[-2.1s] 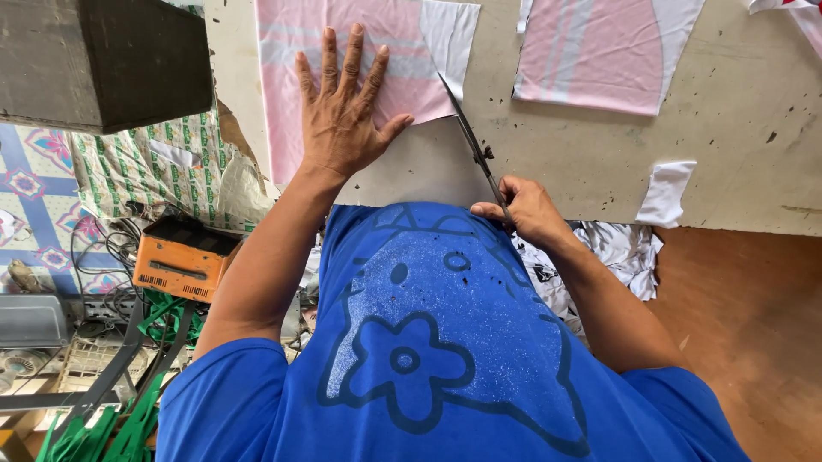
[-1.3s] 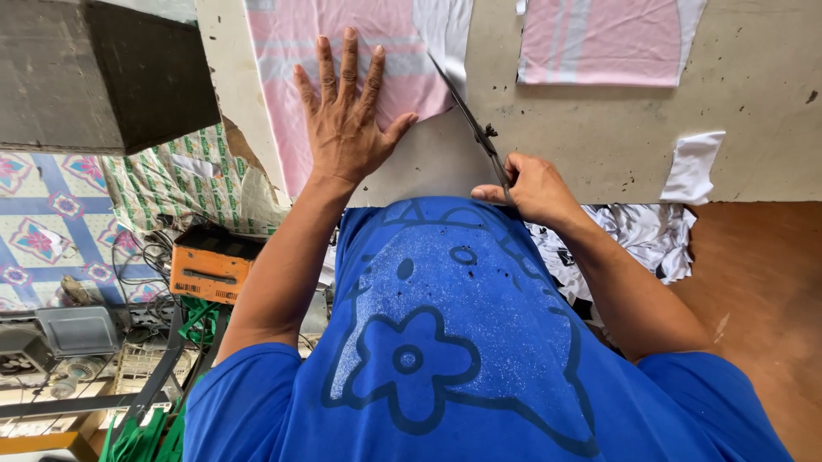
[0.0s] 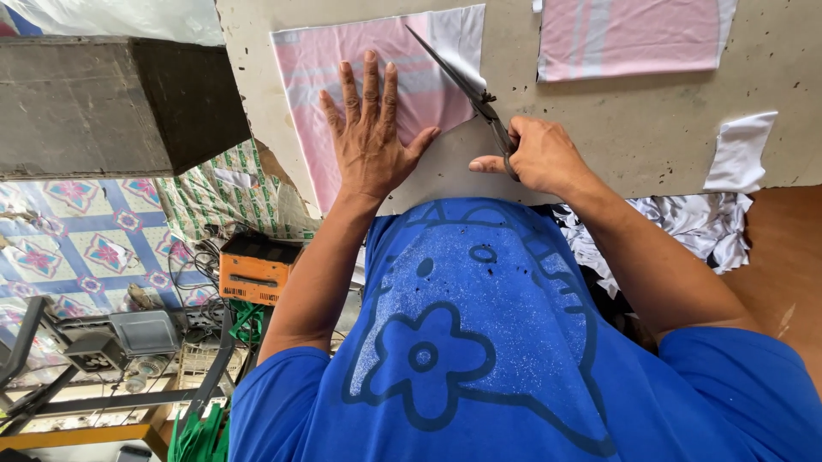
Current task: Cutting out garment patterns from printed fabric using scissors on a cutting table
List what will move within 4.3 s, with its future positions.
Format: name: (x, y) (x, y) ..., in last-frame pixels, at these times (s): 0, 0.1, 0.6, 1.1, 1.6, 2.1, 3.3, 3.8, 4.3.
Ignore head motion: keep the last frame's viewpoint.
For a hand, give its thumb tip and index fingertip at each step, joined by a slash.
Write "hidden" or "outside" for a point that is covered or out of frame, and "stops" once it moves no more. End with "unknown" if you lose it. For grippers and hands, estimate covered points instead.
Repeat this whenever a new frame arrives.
large black scissors: (484, 107) (484, 106) (479, 98) (469, 102) (452, 108) (440, 107) (439, 82) (476, 42) (717, 307)
pink striped fabric piece: (366, 92) (367, 92) (370, 92) (369, 98) (367, 106) (360, 106) (356, 103) (349, 89) outside
small white fabric offcut: (459, 41) (459, 41) (459, 41) (459, 41) (459, 41) (459, 41) (459, 41) (459, 68) hidden
left hand: (438, 129)/(390, 66) (439, 130)/(390, 68) (440, 132)/(389, 70) (443, 132)/(391, 74) (426, 131)/(395, 86) (424, 135)/(397, 84) (422, 133)/(397, 84) (402, 119)/(367, 60) outside
right hand: (470, 168)/(520, 156) (470, 165)/(521, 154) (461, 157)/(512, 147) (453, 163)/(504, 155) (433, 159)/(480, 164) (421, 154)/(462, 166) (423, 130)/(462, 146) (485, 109)/(490, 113) (678, 304)/(688, 314)

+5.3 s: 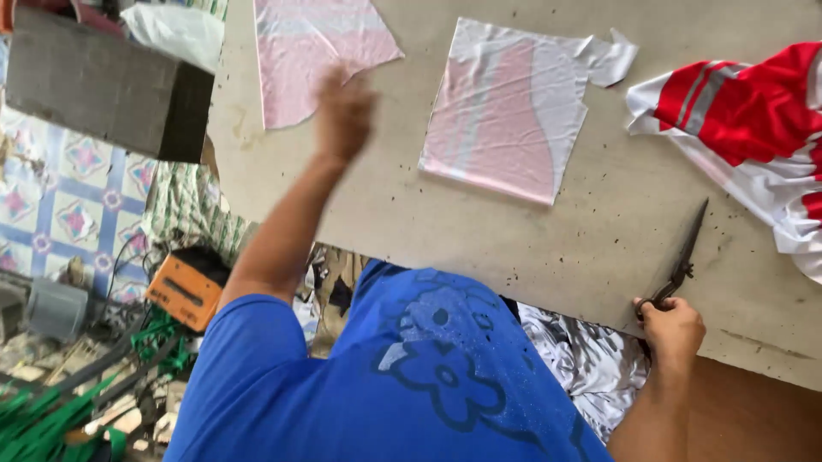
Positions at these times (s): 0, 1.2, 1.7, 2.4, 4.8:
large black scissors: (679, 271) (681, 250) (685, 233) stops
pink striped fabric piece with white margins: (501, 113) (465, 143) (459, 144) (454, 130) (453, 130)
left hand: (379, 111)/(394, 113) (455, 158)/(450, 122) (411, 130)/(404, 99) (404, 103)/(398, 97) unknown
right hand: (636, 300)/(654, 307) (645, 278)/(664, 272) (476, 196)/(496, 178) (475, 61)/(482, 68) (471, 212)/(481, 187)

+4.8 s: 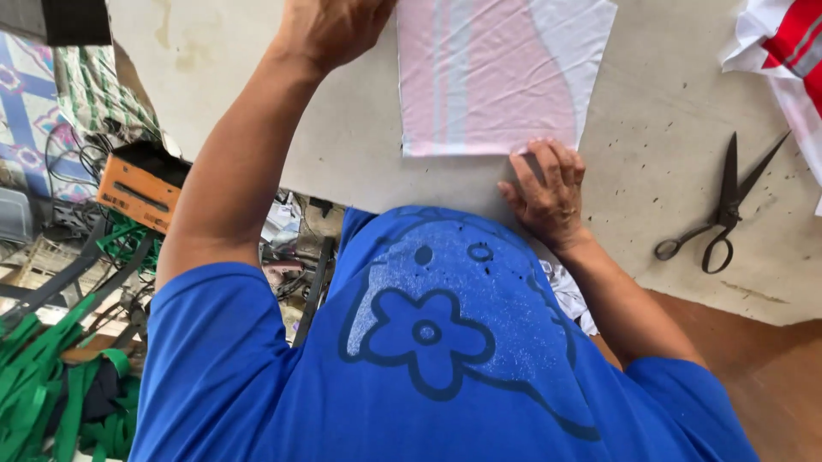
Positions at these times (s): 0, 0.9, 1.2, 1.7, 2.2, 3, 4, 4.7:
large black scissors: (727, 213) (727, 213) (727, 213) (741, 211) (726, 211) (573, 199) (585, 205) (595, 204)
pink striped fabric piece with white margins: (491, 71) (507, 68) (509, 59) (515, 39) (515, 39) (495, 50) (491, 69) (488, 83)
right hand: (500, 185)/(515, 151) (420, 182)/(433, 138) (451, 190)/(468, 154) (697, 229)/(723, 218) (677, 249)/(710, 228) (541, 245)/(555, 247) (552, 241)/(590, 255) (563, 246)/(606, 255)

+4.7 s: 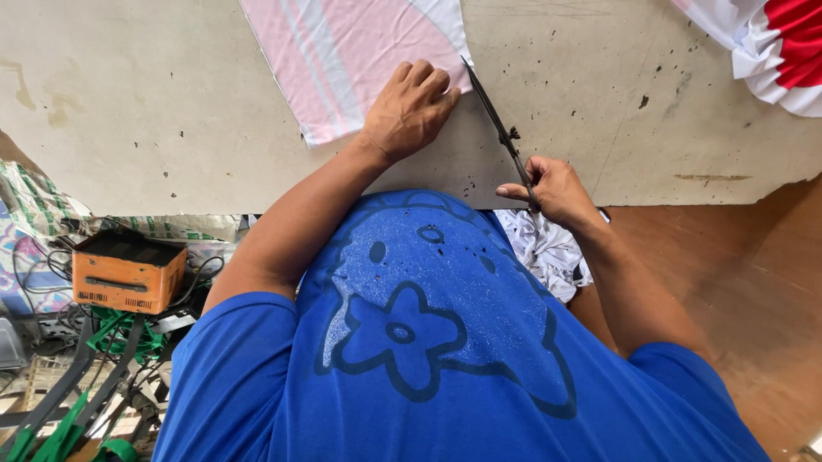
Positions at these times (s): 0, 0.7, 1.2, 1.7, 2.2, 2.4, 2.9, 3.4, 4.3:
large black scissors: (506, 137) (502, 120) (498, 121) (503, 118) (499, 104) (497, 101) (499, 91) (493, 73) (478, 48)
pink striped fabric piece with white margins: (360, 54) (363, 58) (362, 59) (364, 60) (365, 56) (366, 57) (365, 54) (363, 50) (358, 33)
right hand: (496, 191)/(539, 185) (485, 171)/(533, 166) (486, 173)/(528, 169) (495, 172)/(538, 163) (494, 163)/(539, 148) (493, 157)/(540, 141) (501, 149)/(546, 132) (499, 133)/(544, 109) (492, 115)/(528, 96)

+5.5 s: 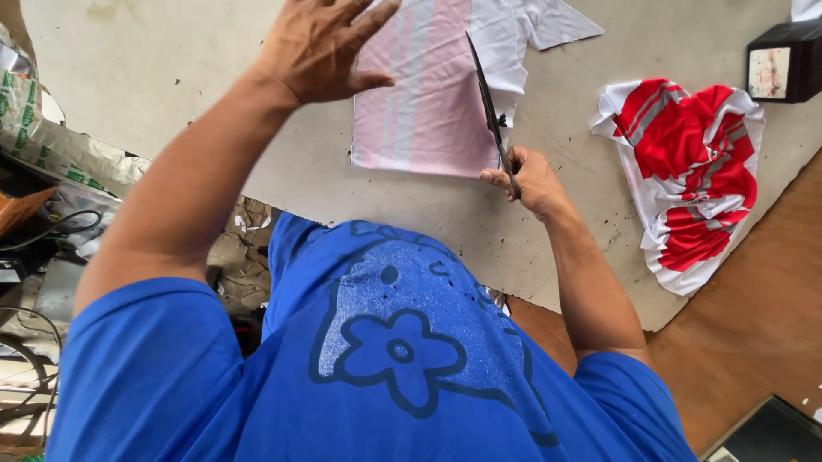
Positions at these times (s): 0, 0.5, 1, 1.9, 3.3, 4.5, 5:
large black scissors: (493, 124) (486, 123) (480, 106) (475, 73) (599, 79) (440, 199) (441, 201)
pink striped fabric piece with white margins: (421, 83) (418, 76) (415, 71) (410, 63) (424, 65) (337, 90) (335, 90)
long white fabric offcut: (510, 38) (510, 38) (510, 38) (510, 38) (581, 91) (578, 106) (578, 106)
left hand: (399, 81)/(400, 5) (376, 86)/outside unknown
right hand: (478, 174)/(514, 174) (467, 172)/(499, 174) (456, 149)/(489, 159) (453, 115)/(468, 127) (562, 103)/(569, 119) (419, 249)/(456, 249) (422, 246)/(460, 251)

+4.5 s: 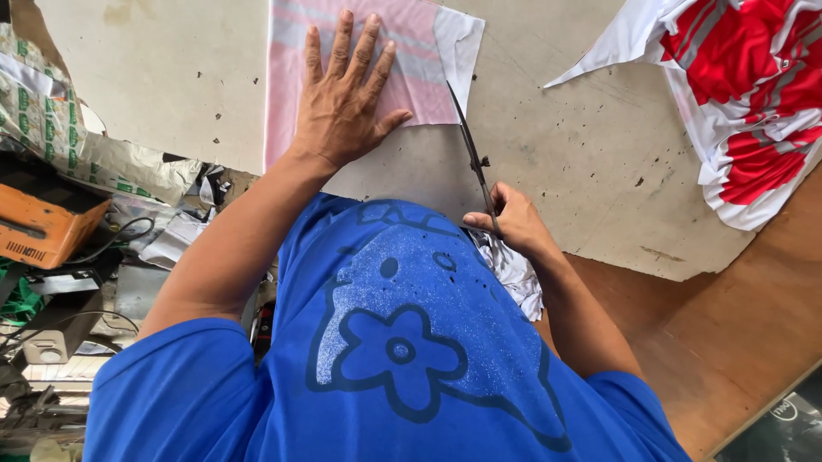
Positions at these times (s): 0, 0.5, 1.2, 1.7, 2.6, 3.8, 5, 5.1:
large black scissors: (477, 163) (477, 164) (472, 144) (468, 133) (455, 103) (428, 102) (427, 88) (426, 86)
pink striped fabric piece with white margins: (360, 64) (358, 64) (361, 57) (360, 57) (348, 67) (337, 72) stops
left hand: (414, 115)/(392, 42) (438, 106)/(427, 27) (439, 106)/(427, 16) (438, 108)/(425, 12) (435, 112)/(415, 10) (421, 84)/(412, 29) stops
right hand: (461, 217)/(499, 212) (463, 214)/(502, 214) (450, 196)/(495, 193) (449, 189)/(490, 187) (438, 159)/(481, 158) (404, 144)/(436, 163) (397, 135)/(442, 149) (399, 132)/(441, 148)

